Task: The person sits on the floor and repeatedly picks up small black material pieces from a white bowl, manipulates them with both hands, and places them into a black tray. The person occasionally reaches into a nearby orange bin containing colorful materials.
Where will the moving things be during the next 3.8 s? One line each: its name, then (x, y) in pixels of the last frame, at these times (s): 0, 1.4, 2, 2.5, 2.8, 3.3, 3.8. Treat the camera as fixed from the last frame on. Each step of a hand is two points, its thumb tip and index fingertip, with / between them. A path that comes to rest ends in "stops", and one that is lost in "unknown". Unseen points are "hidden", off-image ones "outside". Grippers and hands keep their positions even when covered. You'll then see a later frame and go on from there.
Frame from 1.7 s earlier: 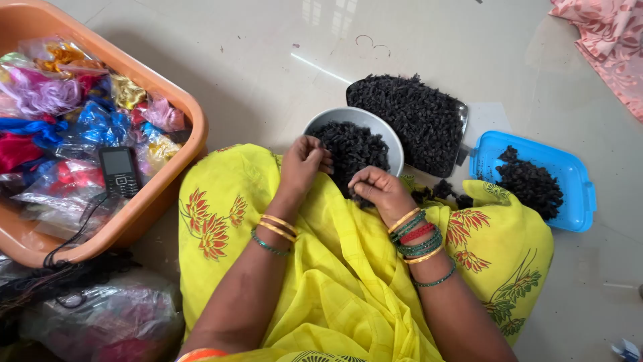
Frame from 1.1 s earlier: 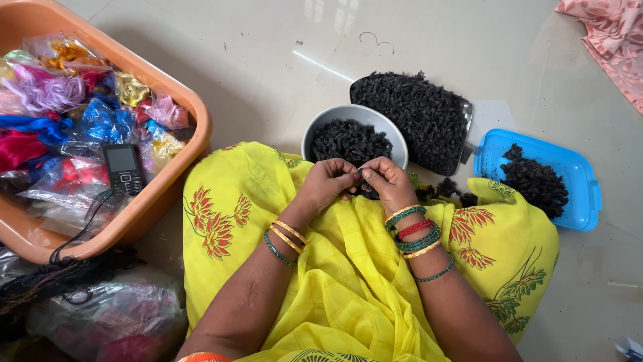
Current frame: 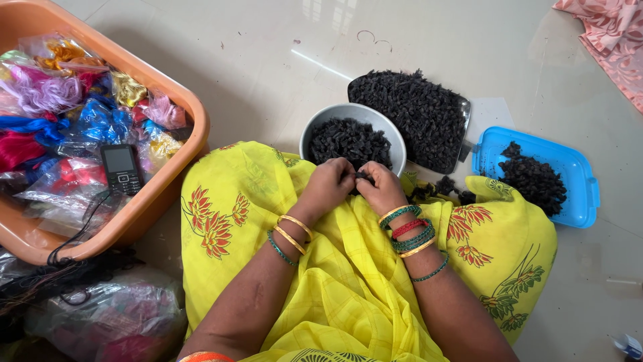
small bunch of black tassel pieces: (361, 179) (359, 188) (355, 187) (355, 186) (352, 187) (349, 190) (358, 196)
left hand: (351, 178)/(349, 174) (356, 178)/(354, 177) (353, 173)/(351, 177) (356, 181)/(355, 175) (352, 178)/(351, 177) (333, 164)/(337, 156) (333, 154)/(348, 135)

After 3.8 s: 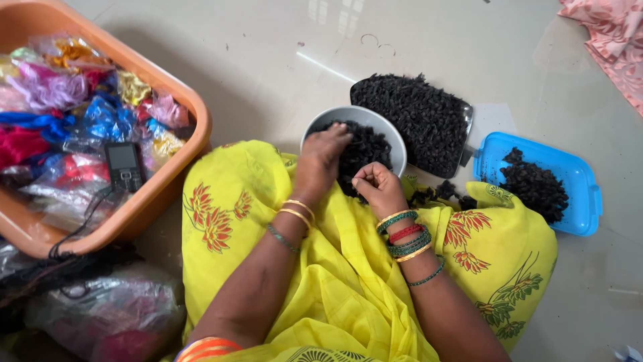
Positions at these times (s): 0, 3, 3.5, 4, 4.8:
right hand: (355, 181)/(359, 179) (334, 187)/(336, 185) (340, 183)/(342, 183) stops

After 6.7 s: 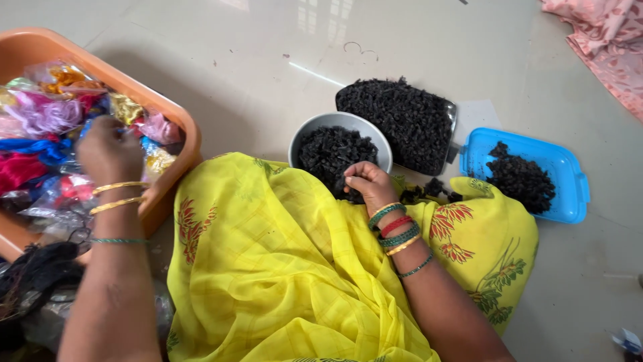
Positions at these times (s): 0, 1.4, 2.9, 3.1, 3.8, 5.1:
small bunch of black tassel pieces: (353, 194) (339, 187) (339, 185) (338, 185) (343, 190) (349, 198)
left hand: (130, 134)/(124, 131) (335, 175)/(334, 177) (333, 171)/(331, 175) (331, 170)/(328, 174) (338, 184)/(335, 182) (336, 188)/(335, 192)
right hand: (348, 178)/(348, 173) (342, 181)/(340, 181) (341, 181)/(341, 180) (340, 181)/(339, 180) (345, 179)/(343, 174) (356, 190)/(347, 191)

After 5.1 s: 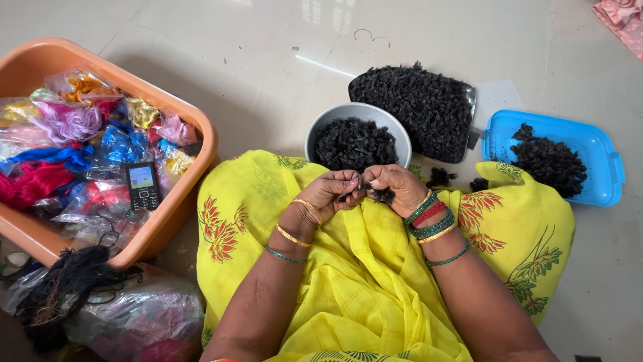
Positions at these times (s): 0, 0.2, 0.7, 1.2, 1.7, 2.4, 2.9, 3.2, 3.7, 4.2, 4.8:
left hand: (356, 180)/(355, 185) (354, 179)/(354, 184) (352, 165)/(354, 172) (357, 175)/(355, 175) (351, 169)/(349, 170) (355, 170)/(354, 170) (357, 174)/(353, 173) (352, 171)/(350, 172) (324, 158)/(322, 160) (363, 181)/(360, 181) (355, 177)/(354, 177)
right hand: (376, 182)/(367, 183) (376, 182)/(368, 184) (365, 174)/(367, 166) (363, 175)/(361, 171) (360, 178)/(359, 176) (370, 172)/(368, 168) (363, 176)/(362, 168) (361, 180)/(358, 175) (363, 189)/(362, 187) (359, 184)/(361, 175) (361, 181)/(362, 178)

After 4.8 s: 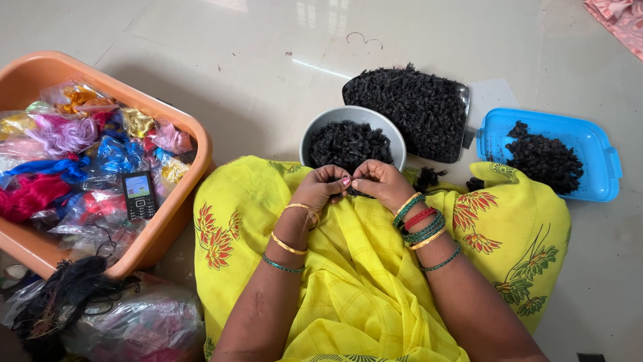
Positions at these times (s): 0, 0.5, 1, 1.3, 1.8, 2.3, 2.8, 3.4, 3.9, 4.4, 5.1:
small bunch of black tassel pieces: (354, 189) (351, 189) (349, 189) (349, 189) (374, 189) (362, 188) (360, 189) (360, 190) (382, 170) (369, 164) (353, 165)
left hand: (349, 180)/(347, 179) (347, 175)/(345, 178) (343, 172)/(341, 172) (341, 171)/(340, 171) (322, 169)/(327, 168) (355, 188)/(351, 180) (353, 184)/(353, 178) (351, 183)/(351, 178) (321, 140)/(318, 136) (348, 151)/(345, 146) (348, 154)/(347, 152)
right hand: (355, 184)/(355, 180) (354, 187)/(356, 188) (354, 187)/(356, 187) (354, 188)/(356, 188) (367, 172)/(369, 166) (360, 176)/(361, 168) (358, 181)/(360, 171) (359, 182)/(361, 171) (362, 153)/(366, 143) (363, 149)/(362, 143) (352, 154)/(350, 147)

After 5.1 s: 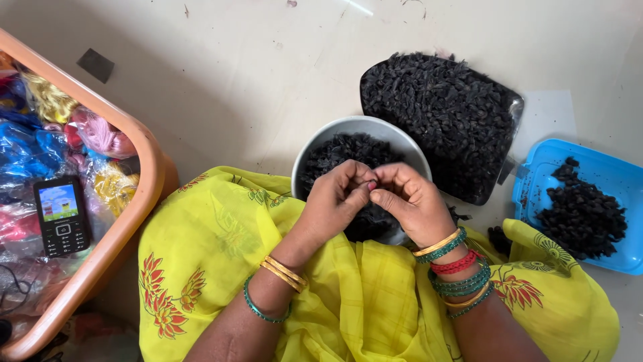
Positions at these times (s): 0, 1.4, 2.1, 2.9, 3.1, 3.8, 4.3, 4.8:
small bunch of black tassel pieces: (374, 206) (391, 223) (379, 217) (401, 217) (385, 210) (378, 215) (411, 208) (397, 206)
left hand: (368, 187)/(367, 182) (385, 209)/(382, 201) (373, 194)/(368, 191) (349, 183)/(359, 183) (380, 206)/(380, 200) (366, 195)/(360, 193) (352, 156)/(353, 146) (396, 205)/(403, 187)
right hand: (375, 191)/(373, 178) (389, 203)/(392, 192) (380, 200)/(384, 204) (396, 195)/(389, 189) (391, 202)/(391, 190) (382, 213)/(383, 207) (408, 183)/(408, 176) (398, 199)/(408, 180)

